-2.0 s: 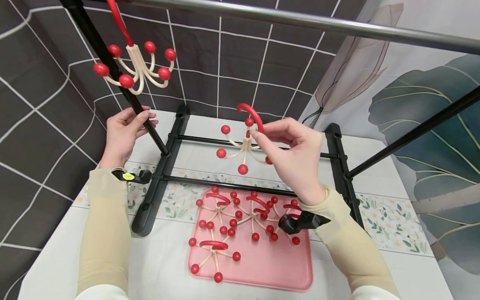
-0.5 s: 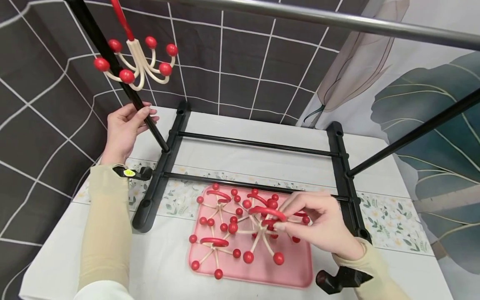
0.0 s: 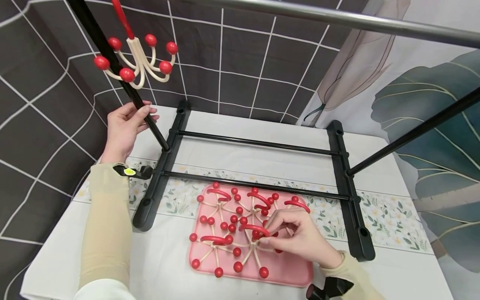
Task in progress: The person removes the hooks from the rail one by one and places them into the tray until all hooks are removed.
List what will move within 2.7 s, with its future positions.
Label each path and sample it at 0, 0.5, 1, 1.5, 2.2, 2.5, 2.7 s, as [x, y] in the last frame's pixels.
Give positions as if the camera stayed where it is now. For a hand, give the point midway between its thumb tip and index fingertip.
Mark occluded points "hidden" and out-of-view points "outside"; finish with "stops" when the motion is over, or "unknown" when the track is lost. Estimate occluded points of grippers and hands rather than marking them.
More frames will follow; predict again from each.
right hand: [267, 240] [264, 244] [265, 245] [272, 230] [302, 157] [300, 117] [289, 105]

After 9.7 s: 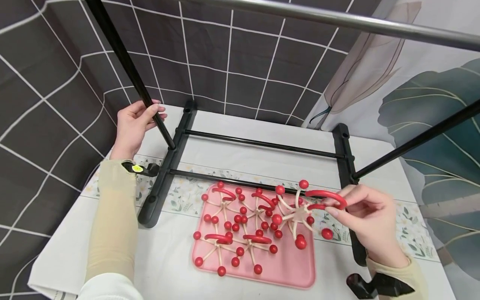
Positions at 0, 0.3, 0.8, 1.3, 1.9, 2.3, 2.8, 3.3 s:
cream multi-prong hanger with red hook and ball tips: [301, 213] [308, 238] [297, 251] [290, 252] [288, 256] stops
right hand: [336, 206] [343, 233] [322, 247] [313, 250] [314, 258] [321, 248] [363, 201] [388, 185]

